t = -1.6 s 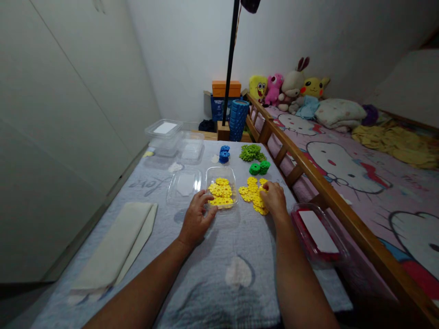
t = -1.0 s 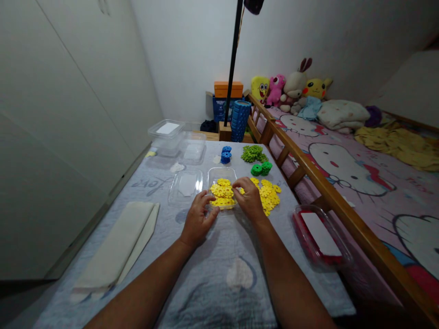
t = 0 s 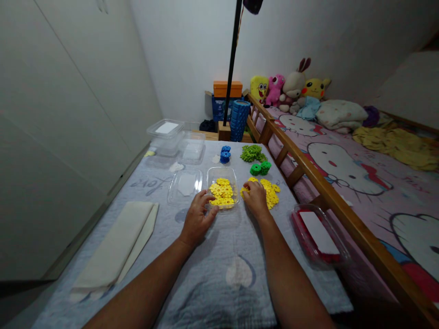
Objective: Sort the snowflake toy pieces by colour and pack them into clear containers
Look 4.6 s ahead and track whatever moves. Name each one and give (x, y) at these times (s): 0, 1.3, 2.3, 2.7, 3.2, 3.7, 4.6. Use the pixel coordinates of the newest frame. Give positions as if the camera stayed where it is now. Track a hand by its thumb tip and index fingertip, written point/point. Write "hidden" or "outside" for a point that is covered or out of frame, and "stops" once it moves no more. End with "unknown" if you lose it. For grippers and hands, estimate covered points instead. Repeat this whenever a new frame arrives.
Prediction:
yellow snowflake piece: hidden hidden (253, 187) (231, 189) hidden hidden hidden
left hand: (216, 206)/(216, 201) (213, 203)/(208, 190) stops
right hand: (246, 191)/(243, 187) (248, 192)/(248, 189) (256, 185)/(251, 184) (234, 187)/(233, 186) (249, 192)/(249, 189) (249, 187)/(246, 189) (251, 183)/(248, 182)

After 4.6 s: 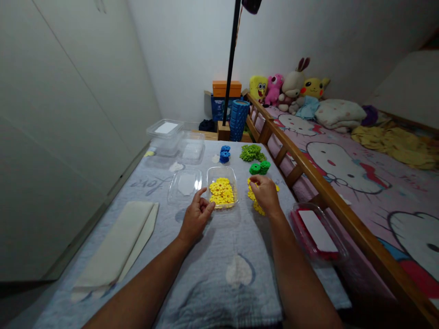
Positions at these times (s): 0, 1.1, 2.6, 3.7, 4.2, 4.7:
yellow snowflake piece: hidden hidden hidden hidden (266, 191) (226, 194)
right hand: (251, 183)/(247, 181) (239, 185)/(237, 184) (246, 187)/(247, 188) (275, 198)/(270, 189) (266, 192)/(263, 190) (229, 193)/(228, 195)

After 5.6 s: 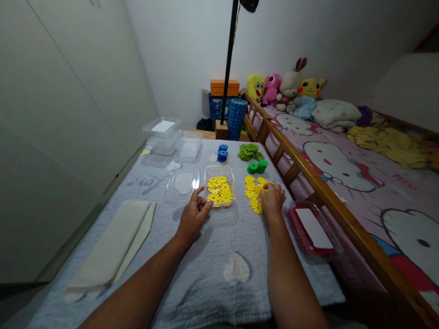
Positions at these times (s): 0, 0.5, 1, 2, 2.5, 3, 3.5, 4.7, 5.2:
yellow snowflake piece: (260, 189) (224, 186) hidden hidden hidden hidden hidden hidden hidden
yellow snowflake piece: hidden hidden hidden hidden hidden (256, 205) (243, 187) hidden hidden
yellow snowflake piece: hidden hidden hidden hidden hidden hidden hidden (253, 200) (233, 183)
right hand: (265, 191)/(263, 188) (228, 189)/(226, 187) (256, 190)/(254, 187) (243, 186)/(244, 188) (258, 184)/(255, 181) (257, 210)/(257, 203) (247, 187)/(244, 187) (256, 205)/(256, 199) (237, 182)/(238, 183)

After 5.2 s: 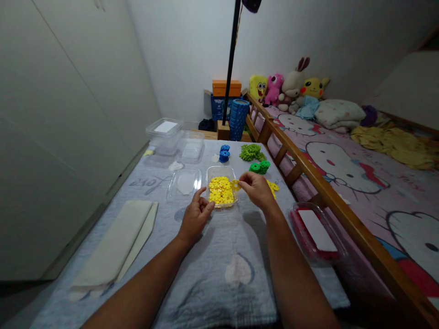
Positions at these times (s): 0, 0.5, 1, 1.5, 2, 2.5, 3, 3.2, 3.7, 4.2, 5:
yellow snowflake piece: hidden hidden (252, 195) (247, 186) hidden hidden hidden hidden hidden hidden hidden
yellow snowflake piece: hidden hidden hidden hidden hidden (261, 190) (254, 184) (231, 184) hidden hidden hidden
right hand: (239, 183)/(240, 184) (252, 177)/(247, 176) (254, 197)/(254, 193) (250, 185)/(249, 187) (242, 181)/(238, 178) (263, 189)/(264, 185) (257, 180)/(256, 183) (236, 180)/(234, 183) (243, 177)/(239, 175) (253, 184)/(252, 182) (252, 183)/(251, 184)

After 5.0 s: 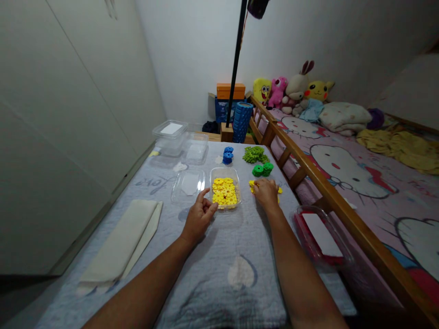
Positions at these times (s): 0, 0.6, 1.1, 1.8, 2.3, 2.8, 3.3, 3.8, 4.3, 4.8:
yellow snowflake piece: (252, 186) (221, 185) hidden hidden hidden hidden hidden hidden hidden hidden
right hand: (255, 185)/(254, 186) (224, 185)/(221, 186) (252, 184)/(254, 182) (253, 188)/(254, 182) (252, 187)/(254, 181) (224, 194)/(225, 182) (251, 188)/(255, 182) (246, 182)/(246, 175) (240, 182)/(241, 173) (255, 193)/(256, 188)

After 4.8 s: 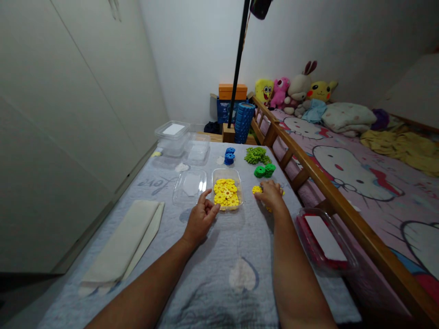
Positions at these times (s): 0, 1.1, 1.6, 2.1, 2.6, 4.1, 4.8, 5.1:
yellow snowflake piece: hidden hidden (256, 190) (254, 190) (235, 187) hidden hidden hidden
right hand: (257, 194)/(258, 189) (245, 181)/(246, 174) (256, 193)/(258, 188) (255, 193)/(255, 193) (239, 188)/(236, 188) (237, 190)/(233, 189) (272, 207)/(270, 201) (271, 204)/(270, 205)

